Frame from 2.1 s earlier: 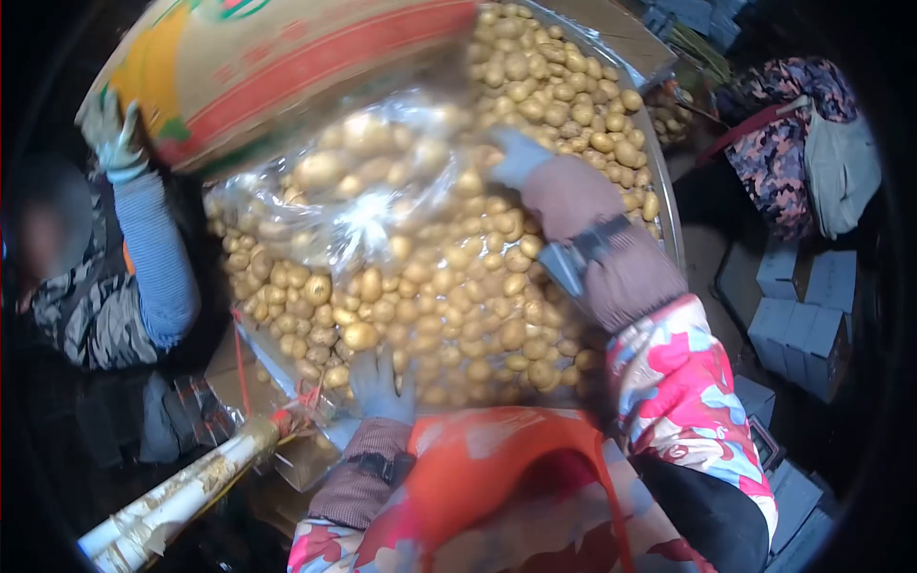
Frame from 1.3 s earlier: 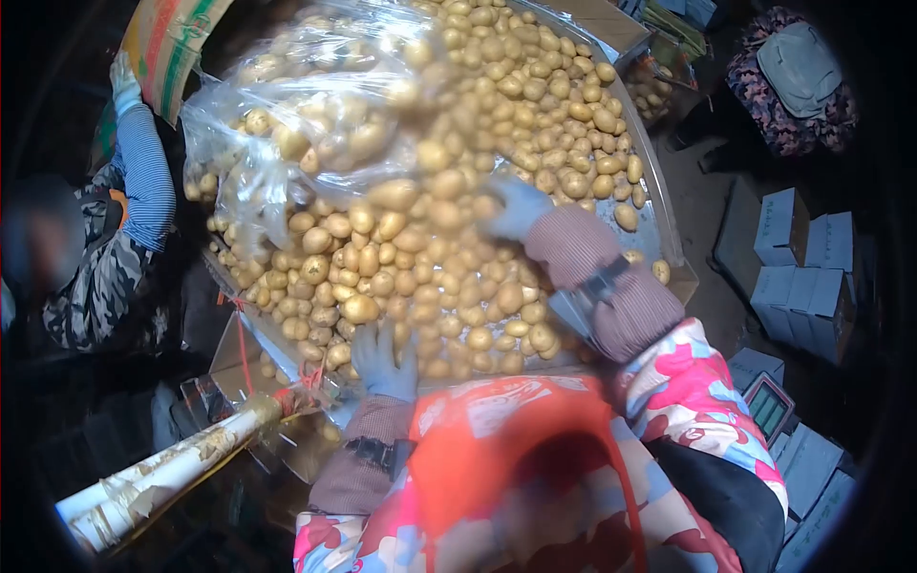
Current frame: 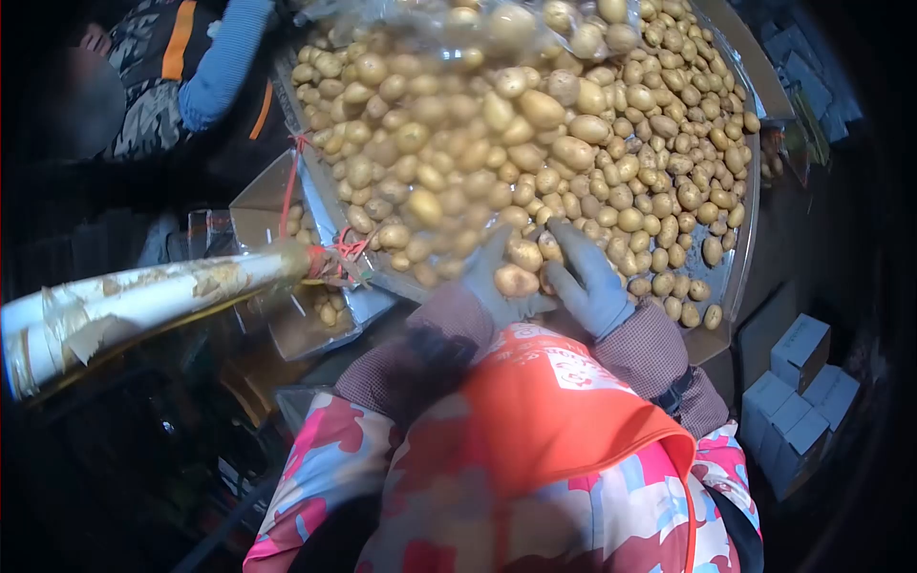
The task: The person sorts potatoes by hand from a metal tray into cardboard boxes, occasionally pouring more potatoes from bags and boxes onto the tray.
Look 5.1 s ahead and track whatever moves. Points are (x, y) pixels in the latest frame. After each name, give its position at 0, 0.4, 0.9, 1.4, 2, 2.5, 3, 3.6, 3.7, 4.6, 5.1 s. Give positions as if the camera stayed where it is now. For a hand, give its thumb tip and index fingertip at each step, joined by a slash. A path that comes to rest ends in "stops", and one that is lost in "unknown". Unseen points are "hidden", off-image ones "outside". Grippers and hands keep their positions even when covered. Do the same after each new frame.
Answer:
handful of large potatoes: (521, 266) (459, 315) (295, 372) hidden hidden hidden hidden hidden hidden hidden hidden
handful of small potatoes: hidden hidden hidden hidden hidden hidden hidden (487, 300) (491, 292) (472, 284) (470, 282)
left hand: (541, 254)/(540, 239) (459, 331)/(467, 293) (281, 364)/(283, 352) (244, 287)/(242, 283) (465, 257)/(481, 271) (461, 245)/(475, 261) (468, 244)/(484, 262) (500, 265)/(515, 256) (500, 255)/(519, 252) (477, 249)/(492, 264) (477, 248)/(491, 260)
right hand: (556, 272)/(557, 228) (572, 238)/(567, 208) (486, 304)/(474, 272) (492, 304)/(473, 270) (534, 317)/(550, 285) (649, 265)/(660, 245) (605, 217)/(602, 197) (543, 227)/(554, 203) (527, 255)/(537, 229) (646, 292)/(651, 270) (651, 300)/(653, 283)

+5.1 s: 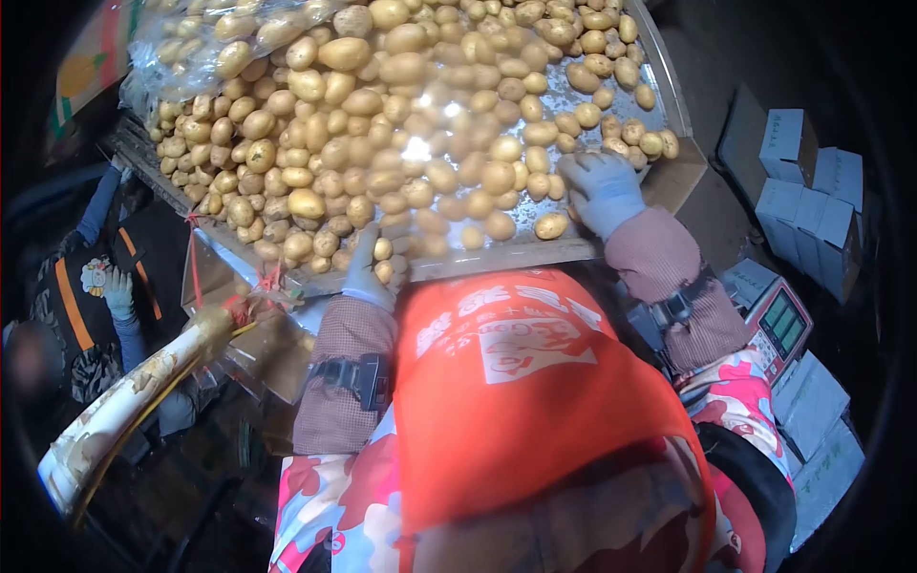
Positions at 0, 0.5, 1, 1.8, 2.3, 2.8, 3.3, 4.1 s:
handful of small potatoes: (383, 261) (380, 261) (423, 237) (458, 217) (428, 221) (417, 262) (369, 314) hidden
left hand: (368, 226)/(392, 228) (364, 228)/(395, 229) (415, 202)/(451, 194) (490, 211)/(492, 178) (475, 209)/(466, 191) (406, 221)/(423, 220) (335, 305)/(354, 284) (340, 404)/(342, 394)
right hand: (582, 174)/(572, 155) (601, 159)/(599, 146) (551, 157)/(548, 132) (477, 75)/(460, 61) (483, 105)/(472, 84) (459, 102)/(441, 79) (454, 151)/(425, 141) (336, 435)/(310, 426)

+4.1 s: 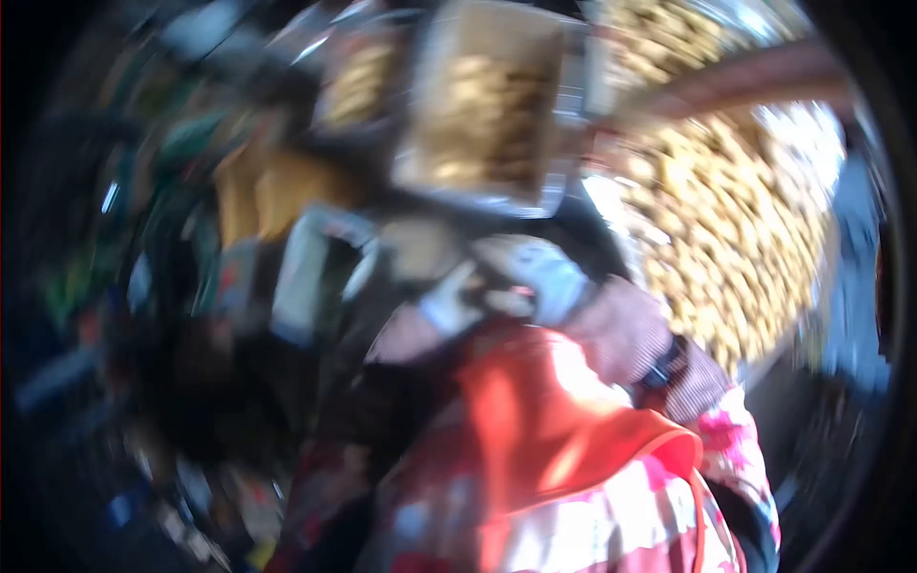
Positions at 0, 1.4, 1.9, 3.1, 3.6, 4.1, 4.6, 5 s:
left hand: (455, 257)/(472, 255) (678, 256)/(666, 267) (676, 250)/(661, 265) (678, 251)/(664, 259) (664, 244)/(653, 256) (676, 250)/(664, 267) (676, 251)/(663, 263) (640, 231)/(629, 244)
right hand: (504, 297)/(489, 252) (727, 350)/(734, 340) (756, 305)/(769, 300) (739, 342)/(737, 335) (728, 345)/(733, 341) (755, 374)/(761, 369) (766, 332)/(772, 319) (783, 436)/(783, 431)

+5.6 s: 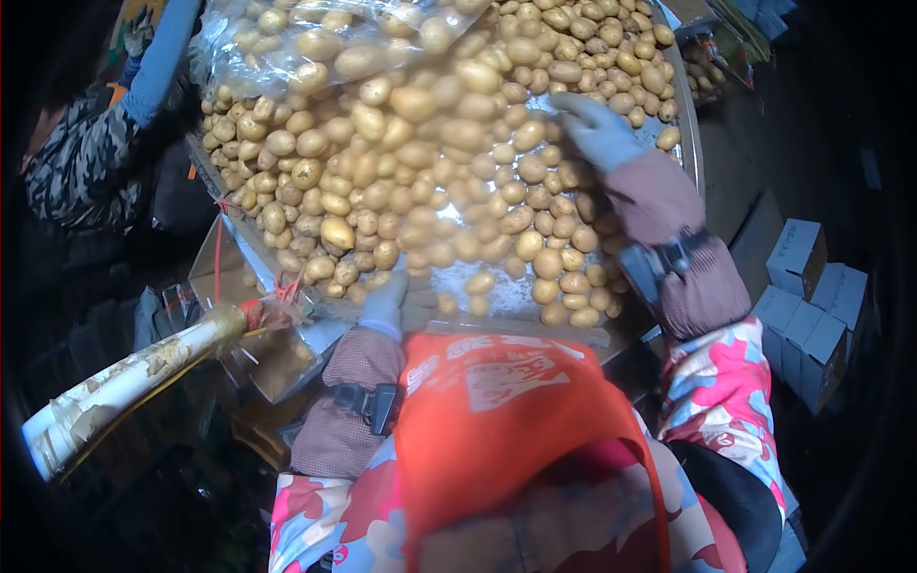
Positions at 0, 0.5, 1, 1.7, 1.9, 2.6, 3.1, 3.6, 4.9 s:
few small potatoes: hidden hidden (461, 267) (443, 229) (452, 248) (452, 260) (455, 259) (447, 270) hidden
left hand: (404, 273)/(422, 283) (406, 274)/(427, 278) (472, 251)/(485, 235) (444, 210)/(465, 205) (458, 224)/(476, 228) (459, 246)/(469, 235) (461, 252)/(469, 236) (450, 256)/(475, 242) (298, 351)/(307, 349)
right hand: (572, 121)/(561, 103) (540, 136)/(536, 113) (542, 71)/(543, 57) (502, 181)/(491, 167) (596, 117)/(596, 96) (611, 128)/(606, 116) (594, 184)/(593, 170) (556, 139)/(547, 122) (470, 305)/(461, 286)

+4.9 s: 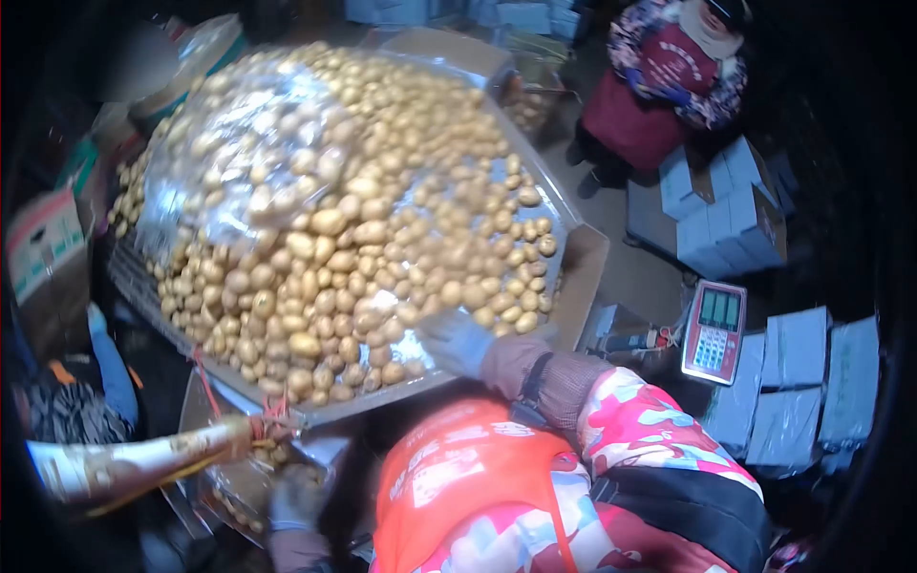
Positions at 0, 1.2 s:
left hand: (311, 467)/(319, 465) (375, 353)/(351, 334)
right hand: (441, 354)/(427, 339) (486, 343)/(475, 337)

